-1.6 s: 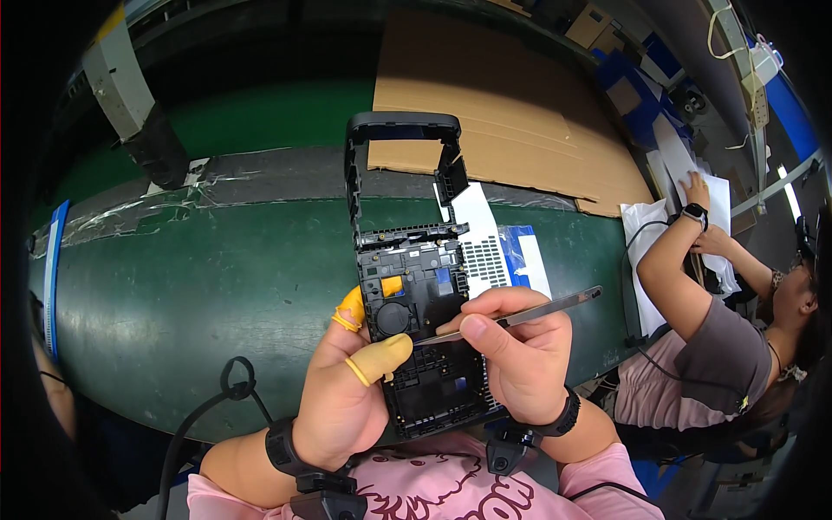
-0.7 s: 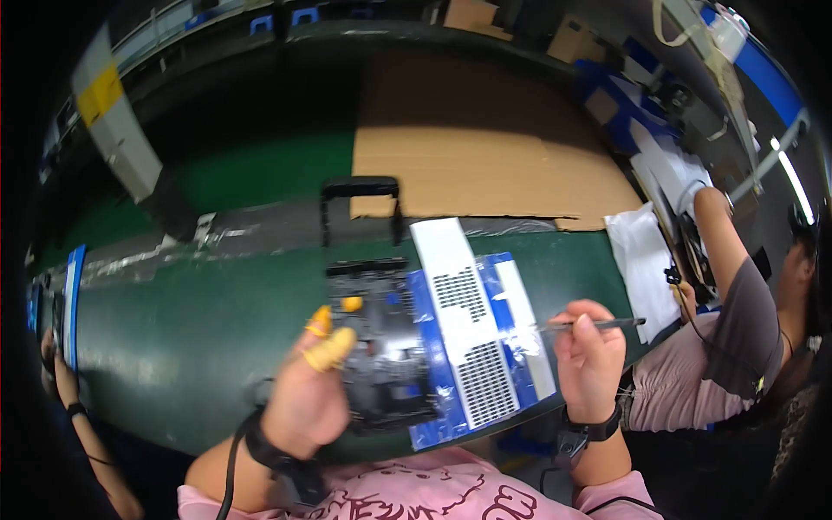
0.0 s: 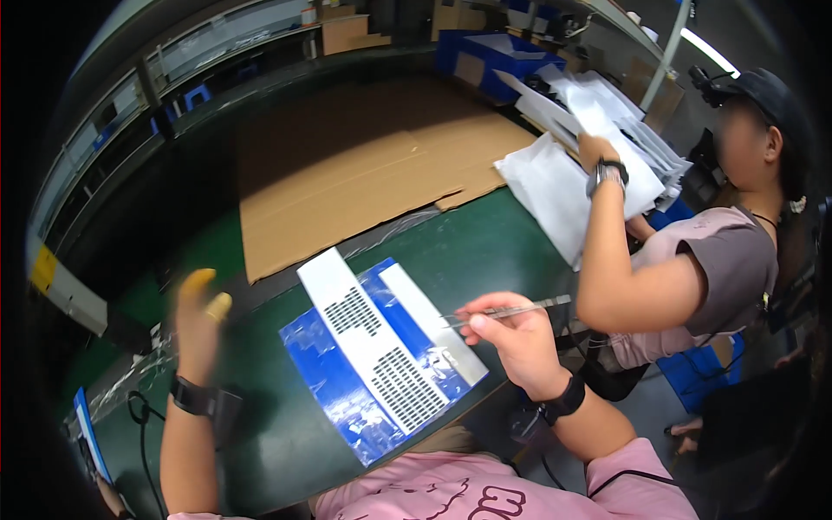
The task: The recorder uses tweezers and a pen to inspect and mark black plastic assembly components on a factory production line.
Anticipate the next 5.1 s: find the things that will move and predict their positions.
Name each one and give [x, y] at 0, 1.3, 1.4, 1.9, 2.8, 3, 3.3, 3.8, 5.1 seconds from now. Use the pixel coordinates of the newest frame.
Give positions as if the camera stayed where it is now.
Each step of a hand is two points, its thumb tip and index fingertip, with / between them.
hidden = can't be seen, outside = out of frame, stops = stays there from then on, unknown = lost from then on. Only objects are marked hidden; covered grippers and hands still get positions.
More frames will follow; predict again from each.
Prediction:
metal tweezers: [510, 311] [431, 278] [429, 280] [408, 270] [447, 267] [446, 267] [449, 268] [459, 268] [463, 262]
left hand: [223, 300]/[211, 271] [291, 419]/[280, 397] [291, 418]/[281, 396] [279, 428]/[265, 399] [578, 122]/[556, 96] [596, 122]/[575, 101] [627, 129]/[609, 113] [535, 99]/[536, 77] [286, 236]/[289, 228]
right hand: [475, 319]/[470, 307] [399, 298]/[401, 293] [399, 298]/[400, 292] [408, 282]/[406, 281] [432, 270]/[431, 269] [432, 270]/[429, 269] [436, 270]/[433, 270] [439, 270]/[435, 271] [461, 256]/[452, 257]

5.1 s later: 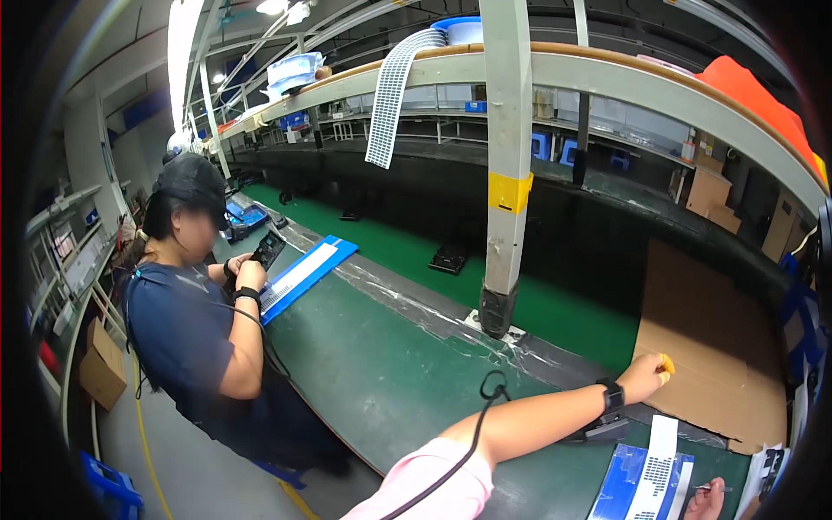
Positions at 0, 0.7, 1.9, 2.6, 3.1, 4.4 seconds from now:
metal tweezers: [702, 487] [709, 488] [707, 488] [677, 495] [672, 503] [672, 503]
left hand: [664, 379]/[669, 375] [649, 395]/[654, 391] [636, 394]/[641, 389] stops
right hand: [719, 485]/[716, 482] [720, 484]/[715, 480] [712, 483]/[710, 483] [668, 515]/[688, 481] [769, 256]/[766, 253] [806, 233]/[800, 240]

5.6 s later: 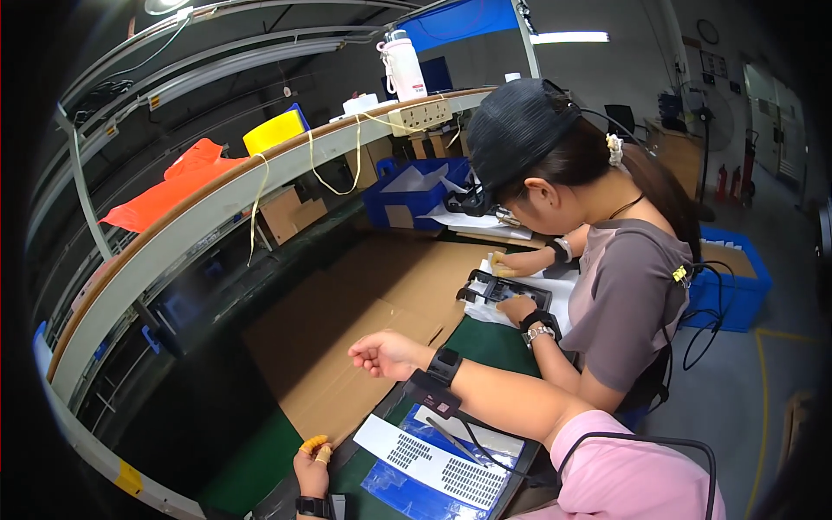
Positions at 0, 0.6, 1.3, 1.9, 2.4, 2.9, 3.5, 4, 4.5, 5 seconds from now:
long strip of masking tape: [256, 208] [256, 208] [264, 199] [283, 195] [280, 199] [285, 202] [279, 207] [281, 207] [283, 205] [266, 211]
left hand: [327, 448]/[325, 440] [329, 449]/[327, 440] [331, 449]/[328, 441] [280, 334]/[286, 303] [247, 204]/[266, 166] [271, 207]/[288, 170] [262, 246]/[286, 203] [257, 215]/[283, 177] [257, 211]/[282, 174] [250, 226]/[269, 183]
right hand: [354, 346]/[353, 354] [286, 260]/[285, 255] [273, 256]/[266, 250] [294, 241]/[291, 242] [306, 237]/[301, 240] [306, 240]/[303, 243] [323, 265]/[323, 268] [297, 248]/[289, 249] [302, 240]/[300, 246] [332, 278]/[333, 285]

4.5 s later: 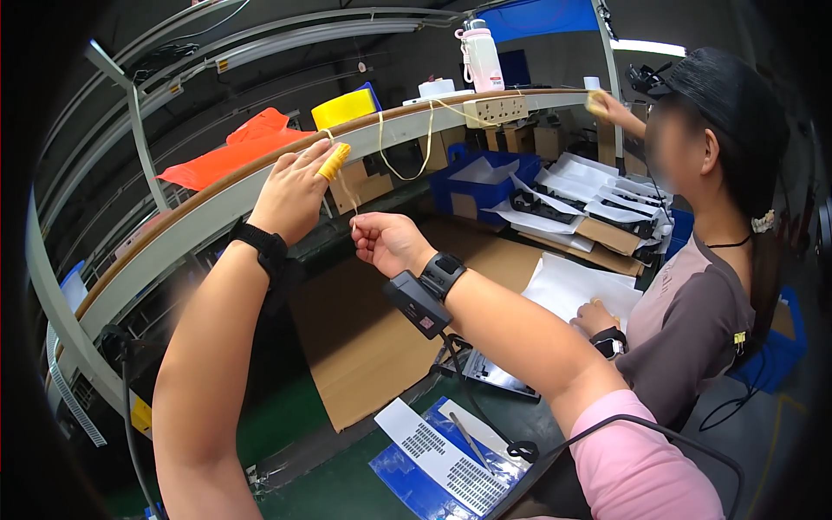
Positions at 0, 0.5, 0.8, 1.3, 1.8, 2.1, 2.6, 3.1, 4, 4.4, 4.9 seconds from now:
black plastic housing with open frame: [491, 372] [491, 372] [491, 372] [492, 361] [476, 445] [431, 485] [421, 516] outside outside [311, 518] [398, 75]
long strip of masking tape: [343, 179] [324, 184] [340, 176] stops
small piece of masking tape: hidden hidden hidden [546, 374] [525, 415] [473, 455] [447, 495] [432, 515] [427, 517] [368, 482] hidden
left hand: [312, 182]/[344, 147] [303, 197]/[328, 155] [397, 324]/[405, 287] [487, 366]/[480, 360] [440, 463]/[438, 439] [407, 507]/[393, 482] outside/[371, 494] outside/[374, 517] outside outside/[339, 519] [339, 518]/[314, 491]
right hand: [358, 219]/[355, 224] [386, 260]/[386, 268] [494, 324]/[487, 324] [558, 367]/[550, 361] [539, 414]/[532, 407] [491, 460]/[482, 450] [473, 491]/[453, 491] [471, 517]/[449, 510] [499, 489]/[457, 500] outside/[429, 492] [501, 94]/[481, 105]

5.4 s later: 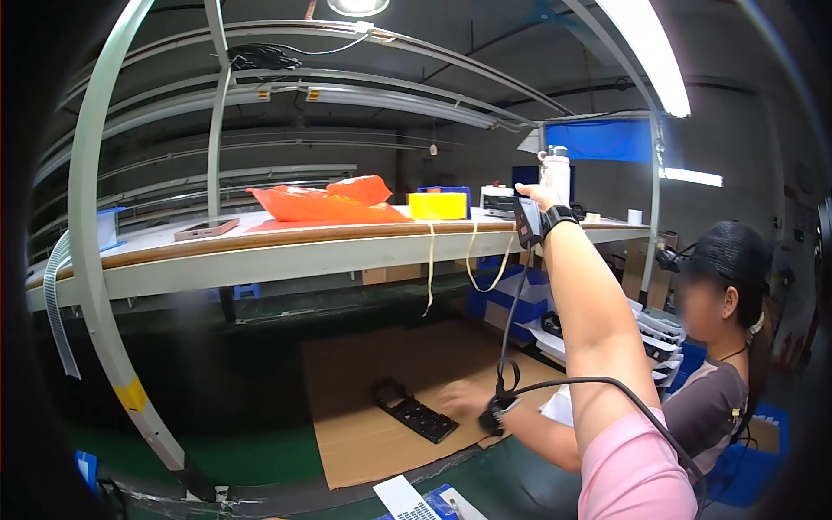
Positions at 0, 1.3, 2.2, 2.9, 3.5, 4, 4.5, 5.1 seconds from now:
metal tweezers: [463, 519] [463, 519] [463, 519] [463, 519] [463, 519] [463, 519] [481, 506] [498, 510]
black plastic housing with open frame: [416, 412] [416, 412] [416, 412] [416, 412] [416, 412] [416, 412] [407, 412] [321, 477]
yellow tape roll in blue dispenser: [439, 204] [376, 255] [138, 187] [121, 239] hidden hidden hidden hidden
left hand: outside outside outside outside outside outside [394, 415]/[380, 416] [299, 469]/[303, 465]
right hand: [511, 192]/[511, 199] [417, 346]/[424, 287] [135, 205]/[153, 184] [125, 235]/[142, 209] [435, 505]/[450, 496] outside outside outside

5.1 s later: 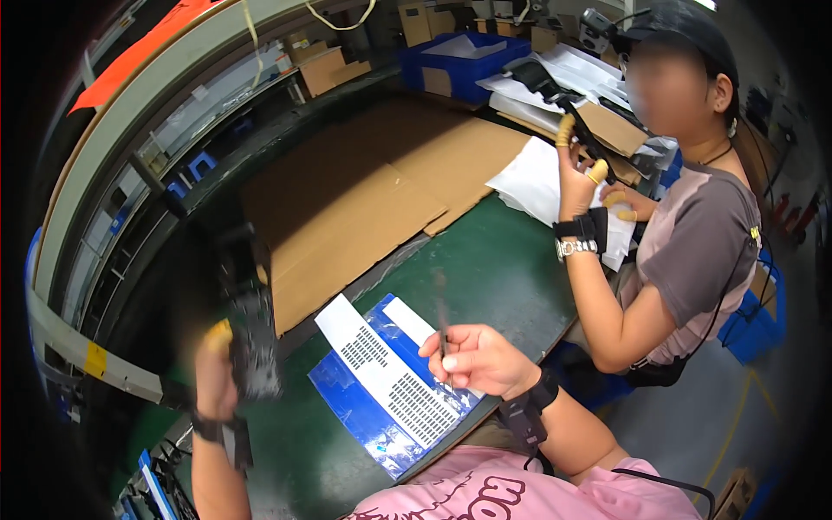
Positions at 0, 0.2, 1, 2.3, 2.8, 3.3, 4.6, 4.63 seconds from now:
metal tweezers: [442, 331] [446, 352] [425, 304] [384, 393] [384, 393] [398, 391] [435, 306] [435, 305]
black plastic housing with open frame: [250, 331] [248, 394] [310, 384] hidden [324, 391] [332, 386] [329, 396] [330, 396]
left hand: [223, 334]/[228, 326] [224, 400]/[233, 388] [276, 403]/[284, 377] unknown
right hand: [442, 362]/[424, 357] [426, 396]/[402, 391] [395, 327]/[402, 318] [329, 421]/[339, 400] [334, 422]/[339, 402] [343, 421]/[343, 402] [401, 330]/[404, 322] [401, 330]/[404, 322]

